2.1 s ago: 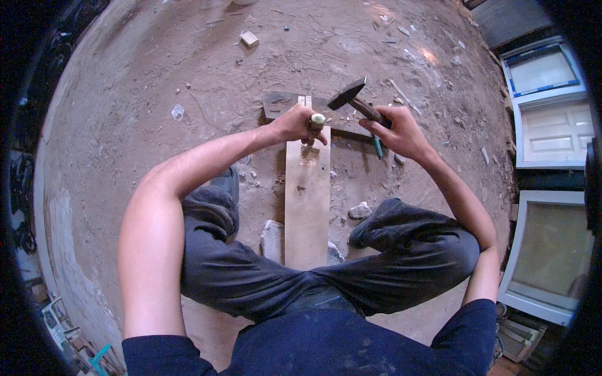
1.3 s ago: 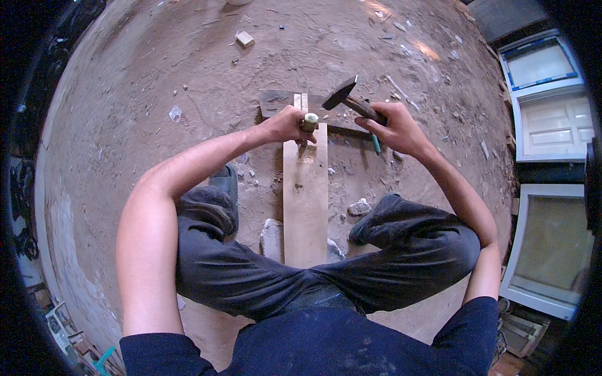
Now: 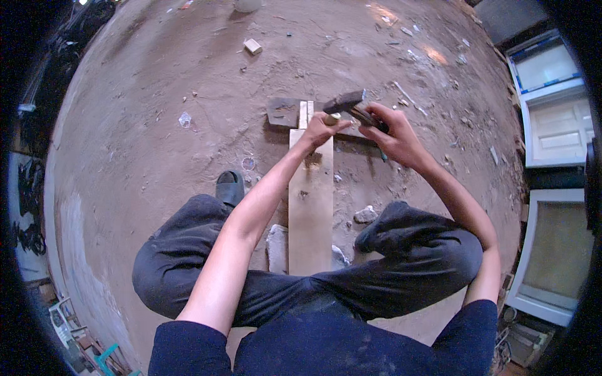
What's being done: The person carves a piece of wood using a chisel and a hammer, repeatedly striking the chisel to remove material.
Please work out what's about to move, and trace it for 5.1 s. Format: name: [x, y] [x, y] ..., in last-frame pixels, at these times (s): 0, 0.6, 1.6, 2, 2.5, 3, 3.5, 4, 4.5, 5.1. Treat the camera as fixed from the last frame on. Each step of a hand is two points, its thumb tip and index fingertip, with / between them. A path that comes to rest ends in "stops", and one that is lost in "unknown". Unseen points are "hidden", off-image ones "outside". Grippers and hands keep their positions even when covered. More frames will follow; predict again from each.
chisel with pale green-capped handle: [330, 120] [314, 124] [302, 125] [302, 120] [308, 118] [311, 120] [312, 124] [304, 120] [302, 121] [309, 122]
hammer with dark head and wooden handle: [358, 112] [363, 120] [358, 119] [344, 107] [333, 79] [334, 84] [329, 108] [335, 86] [329, 70] [318, 100]
left hand: [346, 124]/[337, 129] [327, 117]/[321, 129] [315, 115]/[314, 128] [314, 114]/[313, 122] [318, 112]/[315, 121] [321, 113]/[318, 121] [324, 117]/[318, 123] [315, 114]/[314, 123] [313, 113]/[312, 122] [321, 117]/[314, 125]
right hand: [361, 129]/[364, 121] [371, 135]/[373, 126] [365, 134]/[368, 124] [352, 118]/[360, 113] [332, 87]/[340, 87] [330, 93]/[335, 90] [332, 113]/[340, 108] [332, 99]/[339, 97] [326, 81]/[334, 79] [318, 110]/[328, 108]

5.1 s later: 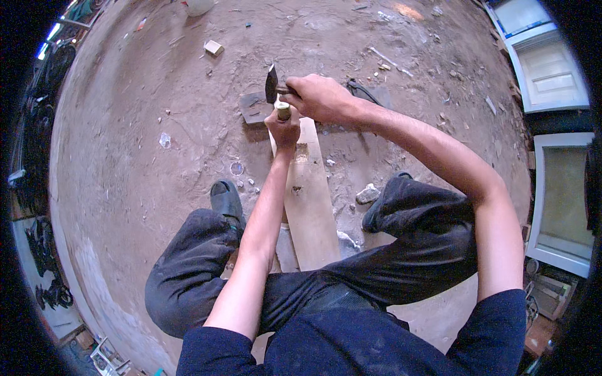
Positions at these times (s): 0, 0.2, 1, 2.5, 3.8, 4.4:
chisel with pale green-capped handle: [283, 114] [282, 108] [341, 152] [333, 137] [325, 134] [332, 132]
hammer with dark head and wooden handle: [283, 90] [285, 66] [387, 113] [376, 132] [345, 128] [376, 117]
left hand: [294, 105]/[290, 115] [295, 100]/[292, 113] [353, 146]/[344, 153] [338, 132]/[329, 138] [334, 126]/[325, 136] [337, 129]/[330, 133]
right hand: [285, 101]/[297, 96] [281, 78]/[294, 72] [373, 110]/[385, 124] [363, 132]/[367, 140] [339, 123]/[347, 129] [365, 111]/[367, 125]

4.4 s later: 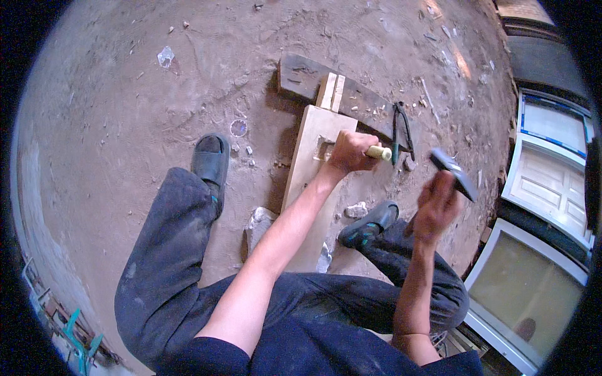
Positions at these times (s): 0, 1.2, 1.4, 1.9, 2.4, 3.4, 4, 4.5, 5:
hammer with dark head and wooden handle: [445, 182] [450, 187] [433, 175] [431, 176] [416, 168] [418, 170] [439, 169] [412, 165] [456, 177]
right hand: [442, 173]/[429, 179] [457, 171]/[434, 177] [433, 167]/[418, 182] [429, 179]/[422, 175] [412, 168]/[408, 174] [408, 171]/[409, 178] [415, 173]/[413, 170] [406, 174]/[404, 175] [433, 172]/[427, 179]

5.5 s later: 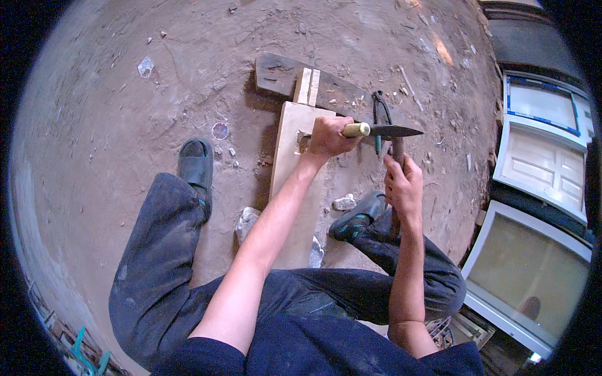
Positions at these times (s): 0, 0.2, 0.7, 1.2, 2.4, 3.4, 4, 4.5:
chisel with pale green-capped handle: [351, 131] [353, 130] [352, 131] [352, 132] [355, 129] [341, 121] [344, 131] [345, 131]
hammer with dark head and wooden handle: [397, 149] [429, 156] [399, 148] [393, 148] [422, 150] [385, 144] [397, 151] [388, 143]
right hand: [392, 155]/[395, 168] [413, 153]/[409, 169] [389, 155]/[389, 166] [392, 156]/[392, 156] [399, 154]/[394, 161] [378, 163]/[380, 162] [385, 159]/[381, 162] [382, 152]/[378, 160]

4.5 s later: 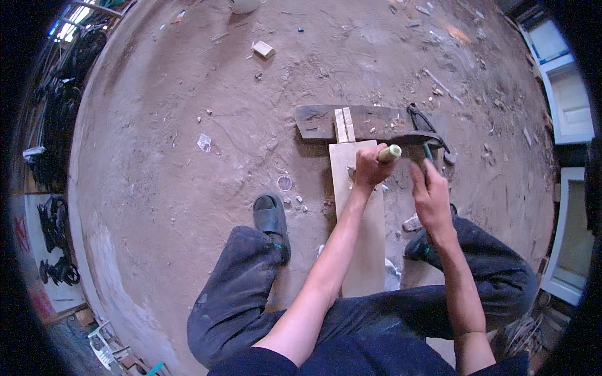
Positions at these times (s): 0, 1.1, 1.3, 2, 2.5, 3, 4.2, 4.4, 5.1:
chisel with pale green-capped handle: [387, 155] [388, 155] [383, 155] [384, 157] [385, 157] [386, 156] [400, 157] [400, 160] [393, 155]
hammer with dark head and wooden handle: [418, 155] [433, 149] [414, 158] [414, 156] [425, 150] [429, 150] [429, 151] stops
left hand: [397, 155]/[386, 156] [400, 157]/[388, 157] [398, 156]/[387, 156] [396, 156]/[386, 158] [398, 158]/[387, 158] [399, 158]/[390, 154] [414, 167]/[407, 158] [415, 171]/[406, 162] [406, 158]/[401, 158]
right hand: [414, 165]/[415, 173] [428, 163]/[426, 169] [416, 168]/[416, 175] [416, 166]/[419, 172] [420, 163]/[421, 167] stops

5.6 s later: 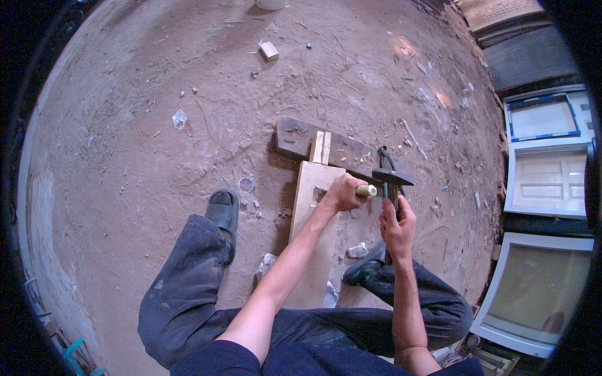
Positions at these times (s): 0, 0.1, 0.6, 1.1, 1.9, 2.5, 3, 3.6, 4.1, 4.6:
chisel with pale green-capped handle: [362, 191] [360, 191] [359, 182] [349, 175] [329, 154] [337, 163] [331, 160] [331, 164] [344, 173] [354, 166]
hammer with dark head and wooden handle: [392, 191] [392, 191] [389, 192] [390, 191] [388, 192] [392, 185] [391, 177] [380, 172] [388, 177] [402, 184]
left hand: [366, 198]/[363, 193] [365, 196]/[362, 193] [368, 189]/[362, 185] [363, 179]/[352, 182] [346, 157]/[336, 165] [352, 167]/[342, 174] [348, 166]/[338, 174] [346, 165]/[337, 175] [357, 174]/[348, 178] [356, 168]/[353, 166]
right hand: [386, 200]/[386, 207] [385, 201]/[385, 208] [383, 202]/[383, 211] [383, 203]/[383, 208] [383, 203]/[382, 209] [387, 198]/[388, 202] [385, 192]/[383, 198] [373, 184]/[375, 188] [381, 189]/[383, 190] [394, 193]/[394, 197]

